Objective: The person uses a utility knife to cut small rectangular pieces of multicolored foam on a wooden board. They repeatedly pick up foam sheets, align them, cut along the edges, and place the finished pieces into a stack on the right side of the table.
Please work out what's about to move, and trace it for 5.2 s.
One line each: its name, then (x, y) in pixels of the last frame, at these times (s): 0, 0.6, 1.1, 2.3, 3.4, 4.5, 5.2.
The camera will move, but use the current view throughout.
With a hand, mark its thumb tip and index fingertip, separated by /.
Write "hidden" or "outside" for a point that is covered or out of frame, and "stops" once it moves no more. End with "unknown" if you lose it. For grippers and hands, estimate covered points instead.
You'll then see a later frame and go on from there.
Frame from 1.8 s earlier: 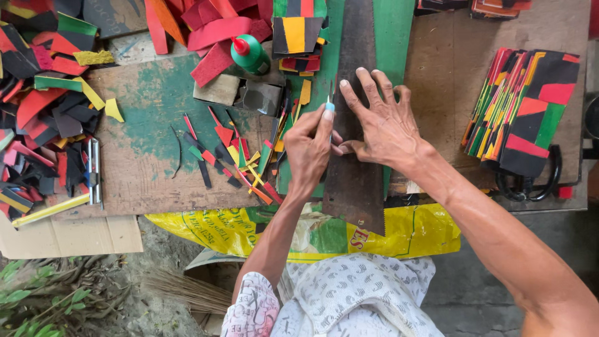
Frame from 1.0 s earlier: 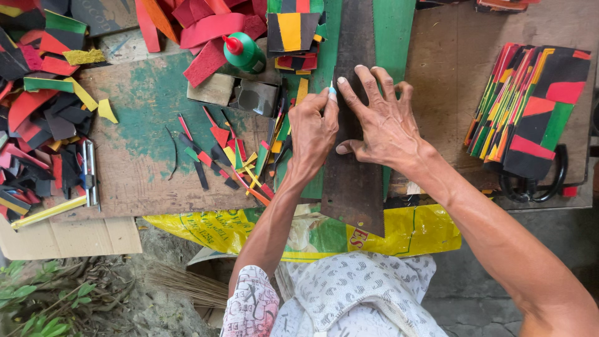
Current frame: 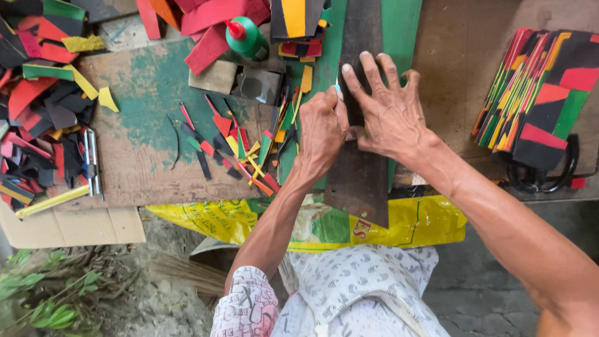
blue utility knife: (338, 91) (334, 130) (335, 146) (327, 137) (339, 78) (337, 134) (331, 176)
left hand: (340, 93)/(338, 97) (336, 138)/(335, 137) (336, 154)/(337, 150) (327, 145)/(328, 136) (341, 81)/(339, 90) (337, 145)/(337, 146) (332, 183)/(332, 177)
right hand: (358, 132)/(348, 65) (349, 136)/(349, 65) (348, 140)/(354, 61) (348, 140)/(351, 63) (351, 137)/(349, 64) (350, 142)/(355, 63) (347, 142)/(354, 61)

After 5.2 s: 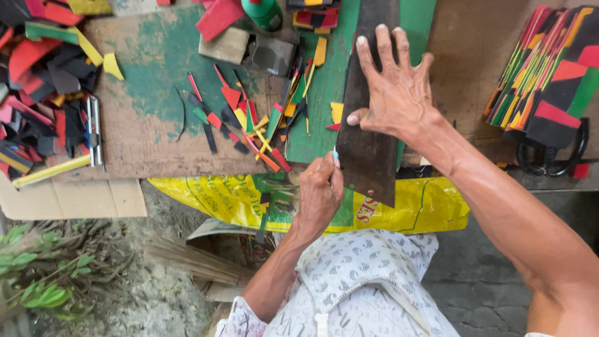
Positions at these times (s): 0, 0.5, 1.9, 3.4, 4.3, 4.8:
blue utility knife: (335, 156) (341, 66) (341, 101) (343, 73) (345, 75) (344, 106)
left hand: (337, 164)/(336, 158) (343, 70)/(343, 68) (342, 108)/(340, 113) (349, 76)/(351, 76) (349, 81)/(346, 89) (346, 113)/(345, 114)
right hand: (352, 124)/(362, 39) (353, 118)/(357, 43) (354, 116)/(353, 45) (362, 120)/(360, 44) stops

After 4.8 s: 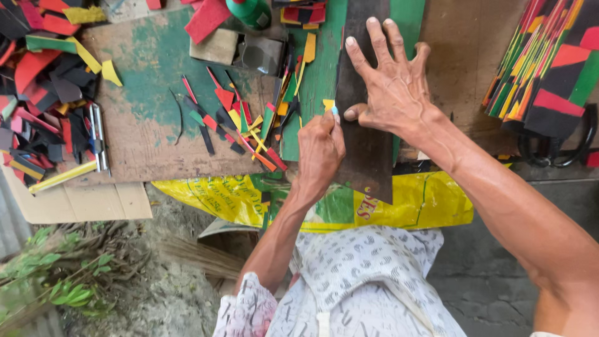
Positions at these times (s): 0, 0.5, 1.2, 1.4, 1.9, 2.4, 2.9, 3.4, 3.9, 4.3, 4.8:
blue utility knife: (334, 112) (330, 160) (308, 115) (271, 133) (300, 193) (268, 180) (283, 176) (288, 171) stops
dark metal saw blade: (365, 92) (362, 100) (363, 93) (362, 91) (353, 99) (311, 95) (345, 74) (348, 71) (342, 71) stops
patchwork foam sheet with brown end: hidden hidden hidden hidden hidden (354, 92) outside (586, 55) stops
patchwork foam sheet with black and yellow end: (285, 1) (285, 1) (285, 1) (285, 1) (285, 1) (285, 1) (285, 1) (285, 1) (285, 1) outside outside
left hand: (337, 119)/(336, 120) (333, 157)/(333, 154) (317, 111)/(312, 118) (282, 120)/(272, 130) (316, 173)/(320, 171) (276, 167)/(281, 166) (298, 166)/(302, 164) (303, 162)/(306, 163) stops
right hand: (352, 123)/(350, 47) (351, 124)/(343, 53) (347, 126)/(349, 50) (346, 126)/(350, 49) (364, 83)/(385, 22) (369, 78)/(387, 28) outside (518, 63)/outside outside outside outside

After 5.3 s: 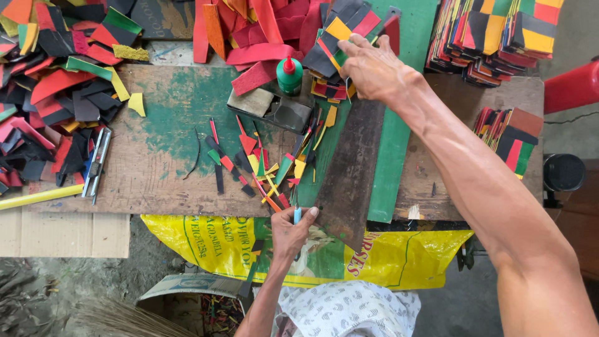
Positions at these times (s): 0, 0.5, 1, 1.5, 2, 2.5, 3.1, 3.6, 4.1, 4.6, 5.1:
blue utility knife: (298, 216) (291, 223) (282, 223) (283, 222) (284, 223) (324, 251) (328, 239) stops
dark metal saw blade: (358, 140) (355, 155) (331, 155) (336, 166) (340, 165) (375, 179) (374, 171) stops
patchwork foam sheet with black and yellow end: (379, 45) (462, 137) (390, 181) (374, 159) (374, 156) (356, 154) stops
left hand: (315, 208)/(315, 213) (306, 218)/(309, 216) (291, 213)/(298, 205) (292, 213)/(299, 206) (293, 213)/(299, 207) (339, 244)/(339, 236) (341, 229)/(343, 229) (343, 225)/(345, 228) (342, 226)/(344, 229) stops
right hand: (360, 88)/(339, 74) (472, 104)/(498, 86) (382, 226)/(392, 187) (363, 200)/(378, 166) (363, 197)/(380, 162) (404, 154)/(414, 135) (369, 151)/(374, 130) (368, 150)/(373, 126) stops

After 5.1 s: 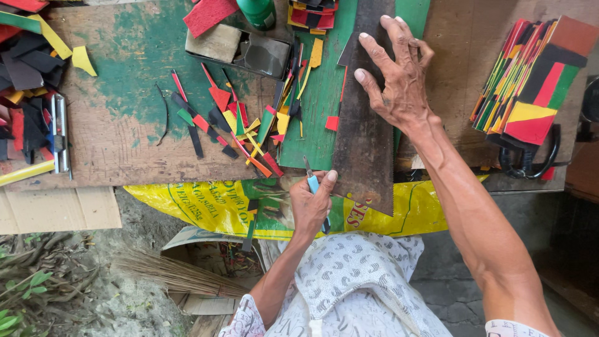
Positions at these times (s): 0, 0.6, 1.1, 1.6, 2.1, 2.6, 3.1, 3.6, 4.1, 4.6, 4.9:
blue utility knife: (314, 184) (313, 182) (311, 180) (311, 179) (309, 178) (310, 178) (310, 181) (327, 93) (348, 44) stops
dark metal saw blade: (366, 105) (365, 105) (362, 102) (365, 100) (363, 98) (363, 101) (364, 98) (368, 87) stops
left hand: (331, 174)/(334, 179) (332, 166)/(335, 174) (329, 168)/(329, 179) (327, 168)/(329, 180) (327, 167)/(328, 180) (328, 164)/(330, 175) (328, 168)/(330, 186) (328, 102)/(328, 88) (348, 46)/(349, 45) (348, 53)/(346, 56) (352, 58)/(347, 66)
right hand: (357, 74)/(364, 39) (356, 74)/(363, 41) (348, 98)/(361, 39) (345, 121)/(361, 36) (344, 121)/(360, 35) (345, 121)/(361, 35) (337, 115)/(358, 43) (353, 122)/(360, 39) (352, 118)/(360, 38) stops

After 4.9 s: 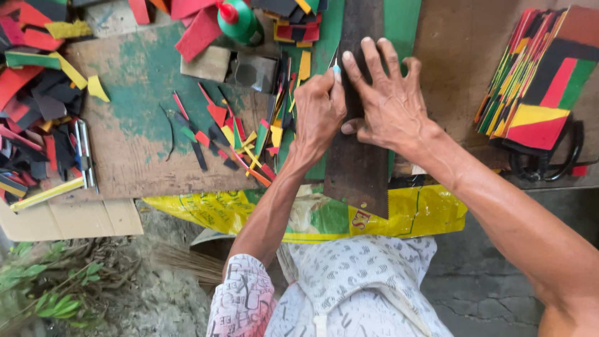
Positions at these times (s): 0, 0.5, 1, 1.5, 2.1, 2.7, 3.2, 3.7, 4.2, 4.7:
blue utility knife: (336, 71) (331, 123) (327, 168) (242, 133) (247, 103) (224, 97) (241, 96) (241, 95) (256, 103) (238, 90)
left hand: (338, 81)/(335, 88) (333, 130)/(332, 127) (327, 178)/(328, 172) (245, 141)/(254, 137) (249, 97)/(261, 118) (229, 105)/(223, 98) (248, 106)/(244, 104) (245, 104)/(240, 99) stops

